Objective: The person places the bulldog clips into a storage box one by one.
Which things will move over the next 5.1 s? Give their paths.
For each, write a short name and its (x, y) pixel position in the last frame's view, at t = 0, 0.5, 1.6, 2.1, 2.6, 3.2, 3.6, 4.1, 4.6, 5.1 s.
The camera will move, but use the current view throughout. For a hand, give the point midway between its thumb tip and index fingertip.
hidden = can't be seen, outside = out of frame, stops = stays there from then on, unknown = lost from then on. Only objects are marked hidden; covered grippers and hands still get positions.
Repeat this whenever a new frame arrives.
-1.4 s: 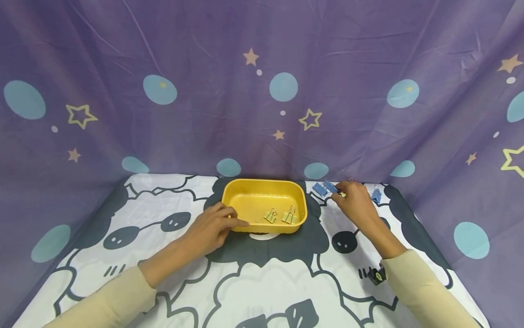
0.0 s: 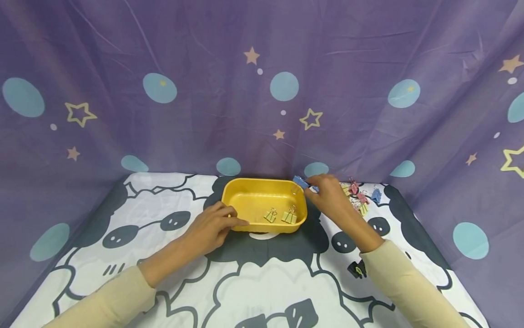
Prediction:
blue bulldog clip: (301, 182) (291, 186) (286, 207) stops
right hand: (300, 185) (290, 189) (288, 190) (294, 190) (306, 189) (320, 194) (330, 196) (341, 200) (350, 206) (351, 216)

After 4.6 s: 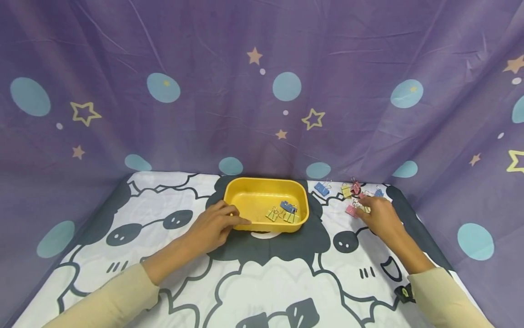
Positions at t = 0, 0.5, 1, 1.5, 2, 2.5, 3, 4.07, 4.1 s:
pink bulldog clip: (351, 210) (352, 211) (349, 210) (341, 212) (337, 213) (335, 206) (333, 195) (319, 188) (318, 188)
right hand: (352, 207) (353, 216) (349, 218) (341, 218) (335, 218) (334, 209) (334, 200) (319, 191) (318, 191)

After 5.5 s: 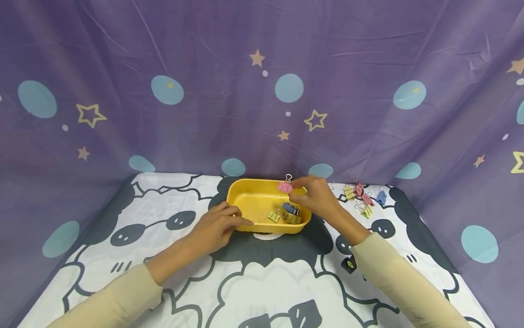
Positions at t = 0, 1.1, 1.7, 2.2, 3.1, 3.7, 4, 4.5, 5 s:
pink bulldog clip: (286, 188) (275, 201) (280, 206) stops
right hand: (285, 190) (276, 191) (282, 192) (293, 189) (318, 184) (321, 194) stops

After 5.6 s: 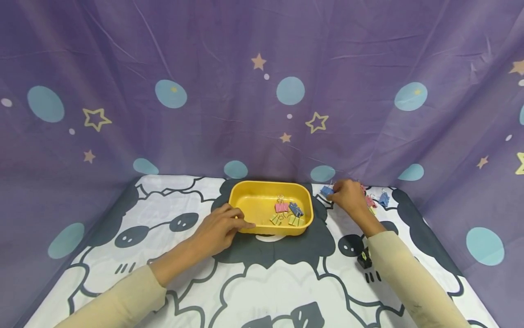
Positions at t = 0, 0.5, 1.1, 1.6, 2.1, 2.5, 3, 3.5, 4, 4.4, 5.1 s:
blue bulldog clip: (327, 191) (324, 186) (323, 183) (316, 183) (309, 186) (301, 186) (288, 191) (276, 195) (266, 195) (261, 196) (265, 222)
right hand: (325, 194) (323, 188) (323, 186) (317, 187) (310, 189) (302, 189) (289, 196) (276, 199) (267, 200) (262, 200) (263, 205)

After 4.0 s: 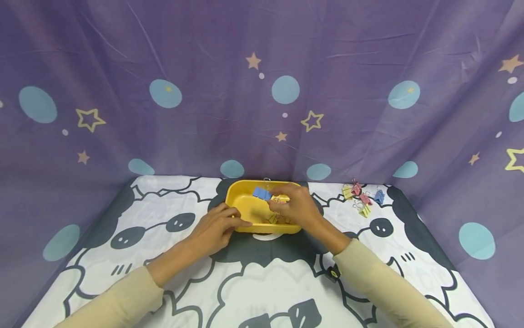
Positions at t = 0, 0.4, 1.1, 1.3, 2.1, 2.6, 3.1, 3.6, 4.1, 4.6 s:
blue bulldog clip: (262, 194) (258, 195) (262, 221) stops
right hand: (264, 199) (259, 199) (260, 204) (264, 204) (278, 199) (292, 196) (304, 195) (319, 197) (334, 199) (351, 202)

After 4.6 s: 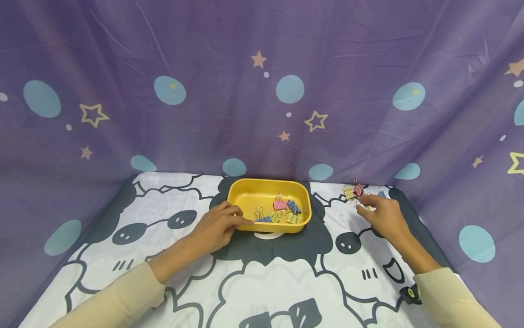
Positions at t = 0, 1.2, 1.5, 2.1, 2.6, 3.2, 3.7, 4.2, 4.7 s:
yellow bulldog clip: (368, 211) (368, 211) (366, 212) (366, 212) (360, 212) (357, 208) (351, 203) (339, 198) (323, 193)
right hand: (353, 203) (365, 212) (365, 210) (363, 212) (359, 213) (355, 212) (349, 206) (338, 201) (321, 195)

